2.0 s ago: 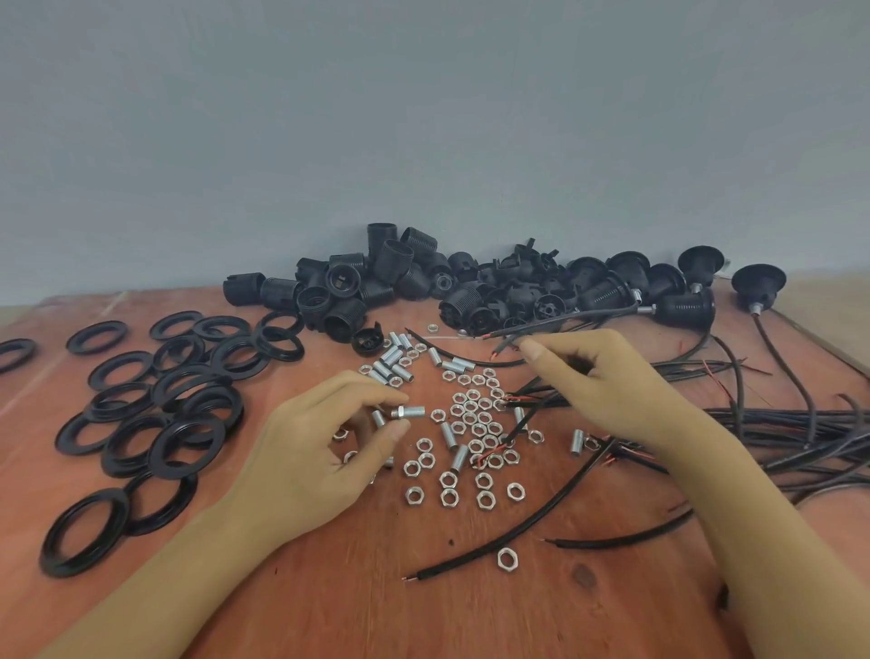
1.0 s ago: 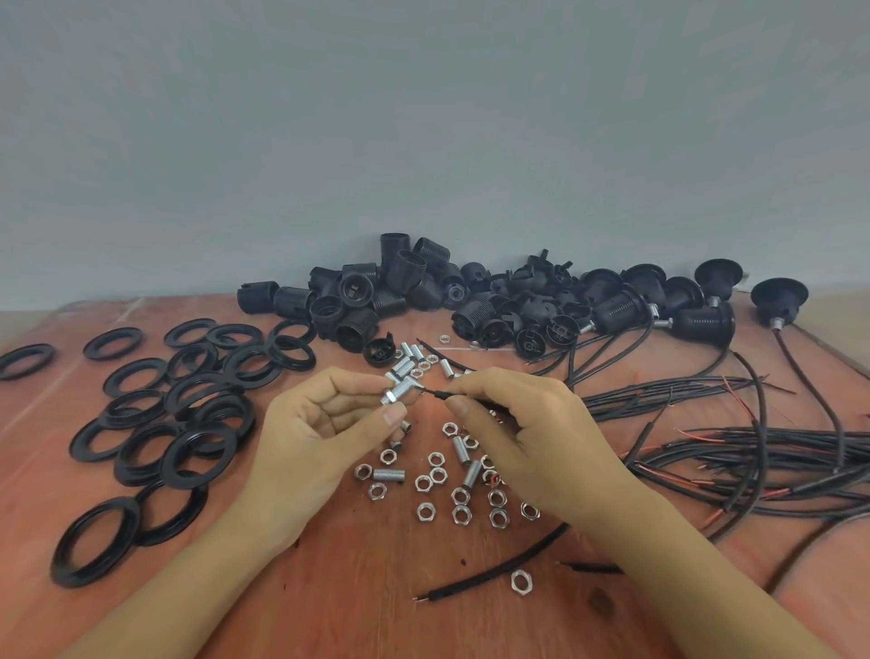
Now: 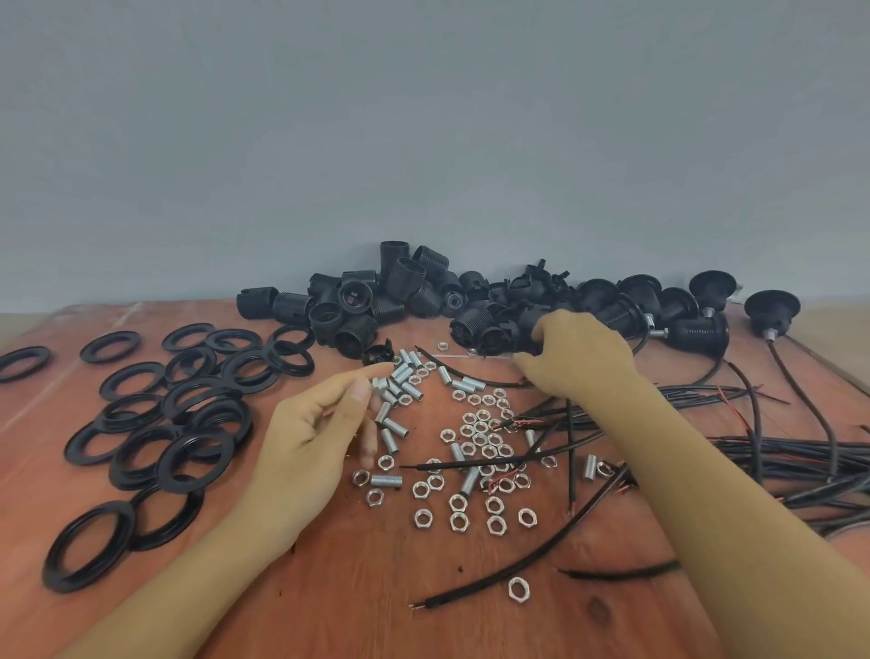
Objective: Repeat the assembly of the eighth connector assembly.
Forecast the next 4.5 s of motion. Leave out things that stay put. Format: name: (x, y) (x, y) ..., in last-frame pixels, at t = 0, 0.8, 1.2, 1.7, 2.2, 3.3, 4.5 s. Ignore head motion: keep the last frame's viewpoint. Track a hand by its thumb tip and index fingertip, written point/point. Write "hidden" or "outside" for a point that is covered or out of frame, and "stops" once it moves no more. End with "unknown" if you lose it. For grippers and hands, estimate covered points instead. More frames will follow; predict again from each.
threaded metal tube with nut: (377, 385) (407, 401) (412, 415) (407, 416) (401, 409) (398, 405) (359, 381)
black two-core cable: (523, 457) (523, 457) (523, 457) (523, 457) (523, 457) (523, 457) (485, 406)
black plastic socket cap: (530, 349) (444, 400) (437, 409) (426, 410) (421, 406) (420, 399) (379, 374)
left hand: (366, 385)/(399, 367) (398, 416)/(406, 395) (400, 425)/(414, 410) (401, 426)/(411, 415) (391, 413)/(401, 432) (387, 416)/(396, 395) (354, 384)/(380, 376)
right hand: (517, 351)/(537, 337) (424, 424)/(456, 409) (409, 443)/(427, 392) (420, 441)/(423, 383) (411, 440)/(411, 381) (432, 379)/(461, 436) (438, 395)/(436, 397)

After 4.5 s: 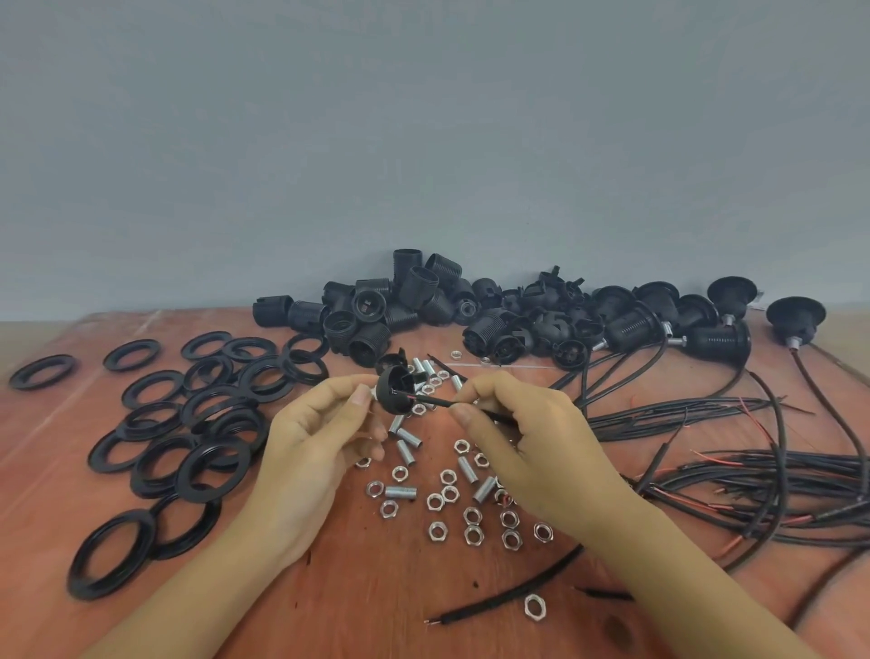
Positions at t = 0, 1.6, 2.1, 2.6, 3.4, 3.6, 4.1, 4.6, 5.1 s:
threaded metal tube with nut: (374, 393) (419, 416) (433, 442) (448, 470) (434, 459) (416, 457) (381, 492) hidden hidden
black two-core cable: (500, 419) (509, 424) (477, 411) (502, 444) (327, 615) (313, 616) (325, 592) (308, 589) (302, 606)
black plastic socket cap: (394, 387) (439, 419) (456, 437) (473, 456) (449, 436) (435, 433) (403, 468) (381, 457) (352, 436)
left hand: (369, 396)/(394, 388) (398, 425)/(415, 390) unknown
right hand: (453, 407)/(451, 409) (475, 400)/(454, 375) (491, 376)/(476, 366) (487, 384)/(466, 386) (477, 388)/(473, 377) (456, 406)/(453, 391) (439, 415)/(441, 366) (438, 412)/(439, 373) (439, 396)/(438, 371)

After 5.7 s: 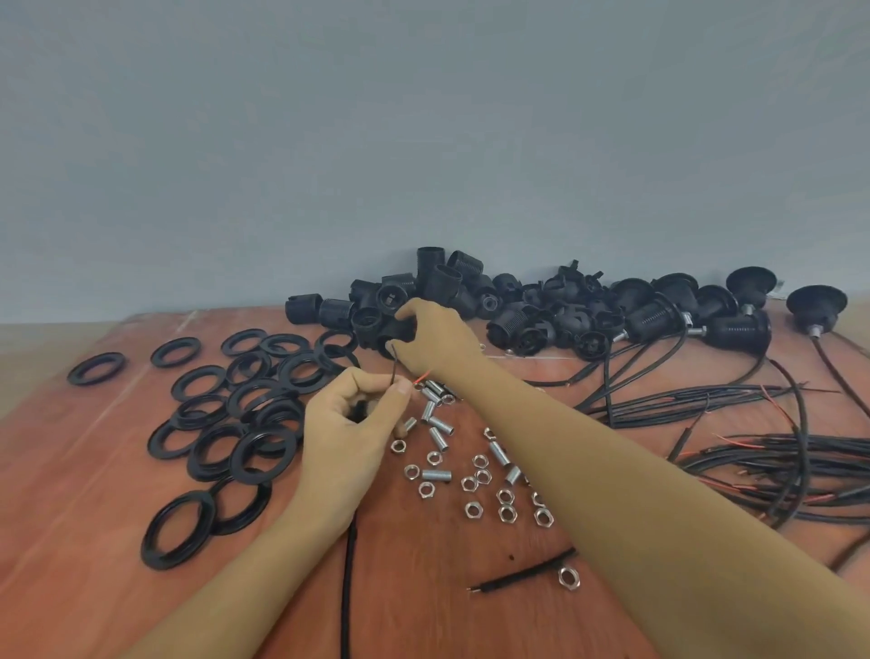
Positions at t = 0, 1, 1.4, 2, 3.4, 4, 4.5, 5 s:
black two-core cable: (348, 577) (351, 589) (353, 593) (349, 611) (344, 628) (351, 615) (355, 612) (349, 622)
black plastic socket cap: (357, 412) (391, 426) (395, 428) (403, 440) stops
black threaded lamp socket body: (397, 336) (540, 371) (522, 389) (500, 413) (493, 402) stops
left hand: (401, 384)/(405, 393) (448, 409)/(450, 400) (448, 403)/(454, 408) (466, 415)/(468, 408) (460, 404)/(459, 404) (461, 403)/(464, 405) stops
right hand: (390, 341)/(398, 313) (546, 361)/(508, 369) (524, 359)/(487, 389) (501, 375)/(464, 407) (503, 371)/(470, 368) (507, 367)/(472, 364) (504, 372)/(473, 372) (503, 372)/(482, 375)

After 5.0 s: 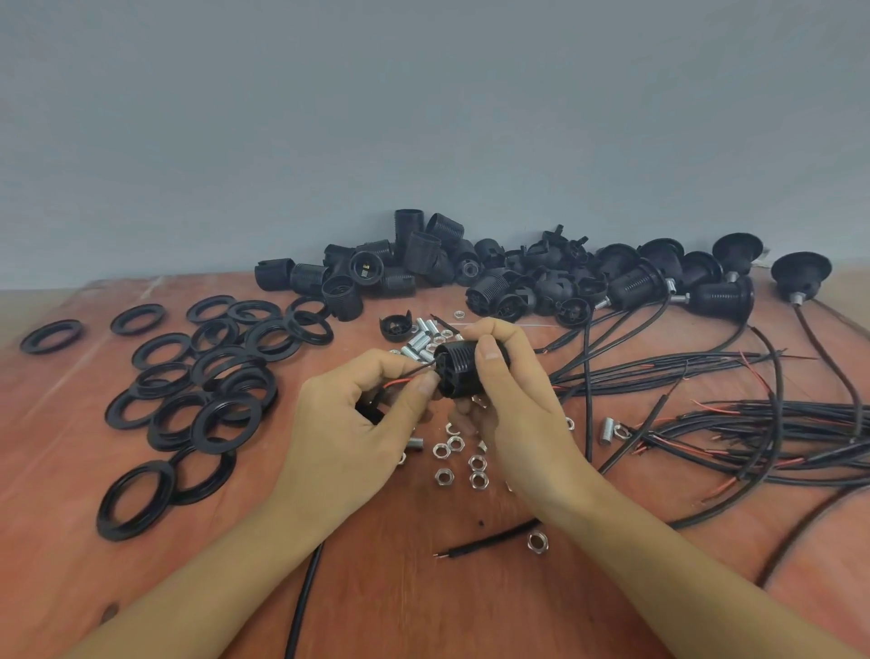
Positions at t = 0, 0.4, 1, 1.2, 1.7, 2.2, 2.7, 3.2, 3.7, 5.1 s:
black threaded lamp socket body: (464, 368) (471, 379) (473, 382) (470, 383) (469, 385) (457, 380) (459, 383) stops
left hand: (431, 371)/(435, 376) (406, 357)/(410, 351) (428, 374)/(436, 378) (426, 372)/(434, 375) (424, 376)/(432, 379) (421, 371)/(424, 381) (424, 377)/(429, 381) stops
right hand: (475, 336)/(452, 338) (482, 366)/(457, 352) (480, 370)/(457, 357) (480, 370)/(457, 357) (478, 372)/(451, 362) (464, 349)/(436, 346) (465, 350)/(438, 354) (459, 350)/(438, 362) stops

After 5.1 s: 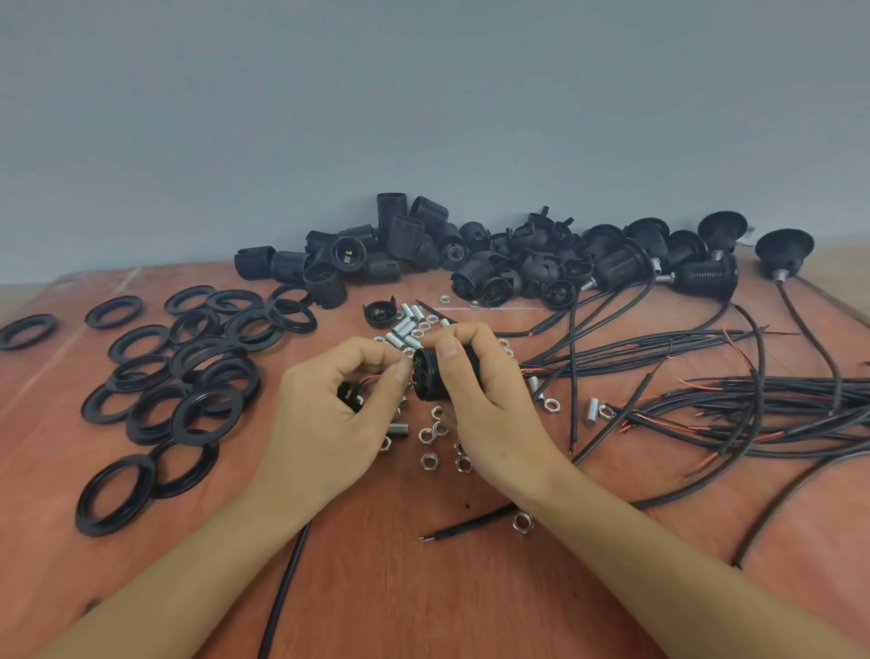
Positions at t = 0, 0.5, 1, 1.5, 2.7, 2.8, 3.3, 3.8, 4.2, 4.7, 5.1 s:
black two-core cable: (285, 582) (289, 582) (302, 562) (279, 568) (294, 560) (297, 559) (295, 561) (300, 579) (300, 566) (303, 575) (309, 569)
black threaded lamp socket body: (442, 372) (443, 377) (442, 362) (447, 365) (450, 357) (452, 357) (449, 359) (450, 364) (448, 358) stops
left hand: (406, 361)/(413, 367) (407, 364)/(414, 367) (410, 349)/(412, 330) (404, 363)/(412, 355) (408, 350)/(407, 343) (418, 351)/(419, 362) (414, 361)/(420, 363) (418, 371)/(425, 367) (410, 355)/(417, 359) (416, 366)/(422, 366) (401, 359)/(420, 368)
right hand: (436, 336)/(417, 352) (432, 345)/(419, 363) (448, 320)/(416, 340) (457, 319)/(426, 345) (465, 320)/(436, 336) (464, 321)/(437, 337) (462, 320)/(437, 337) (457, 327)/(438, 347) (460, 321)/(434, 340) (455, 323)/(436, 344) (449, 317)/(435, 340)

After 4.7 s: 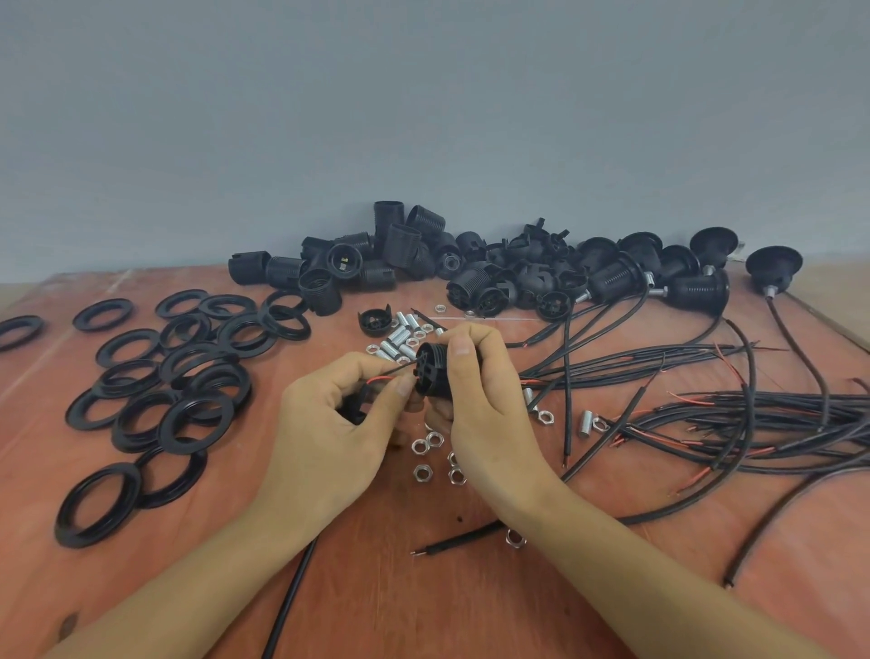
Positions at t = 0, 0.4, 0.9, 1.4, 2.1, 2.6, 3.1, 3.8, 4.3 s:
threaded metal tube with nut: hidden hidden hidden hidden hidden hidden (376, 406) (390, 422) (394, 435)
black two-core cable: (292, 591) (298, 583) (295, 599) (293, 574) (292, 583) (298, 566) (325, 561) (311, 587) (309, 591)
black plastic socket cap: (352, 408) (354, 401) (357, 414) (348, 398) (349, 403) (347, 392) (392, 384) (412, 405) (418, 416)
black threaded lamp socket body: (443, 371) (446, 366) (446, 375) (447, 378) (440, 387) (450, 365) (471, 337) (445, 371) (447, 388)
left hand: (412, 377)/(418, 377) (396, 368)/(415, 377) (416, 374)/(416, 376) (405, 365)/(410, 362) (407, 372)/(414, 375) (424, 365)/(405, 342) (433, 393)/(425, 311) (456, 413)/(431, 306) (457, 423)/(445, 325)
right hand: (451, 334)/(433, 355) (446, 328)/(432, 351) (444, 342)/(433, 362) (447, 340)/(429, 362) (431, 358)/(420, 375) (448, 322)/(444, 336) (484, 313)/(467, 295) (443, 329)/(432, 310) (430, 340)/(407, 338)

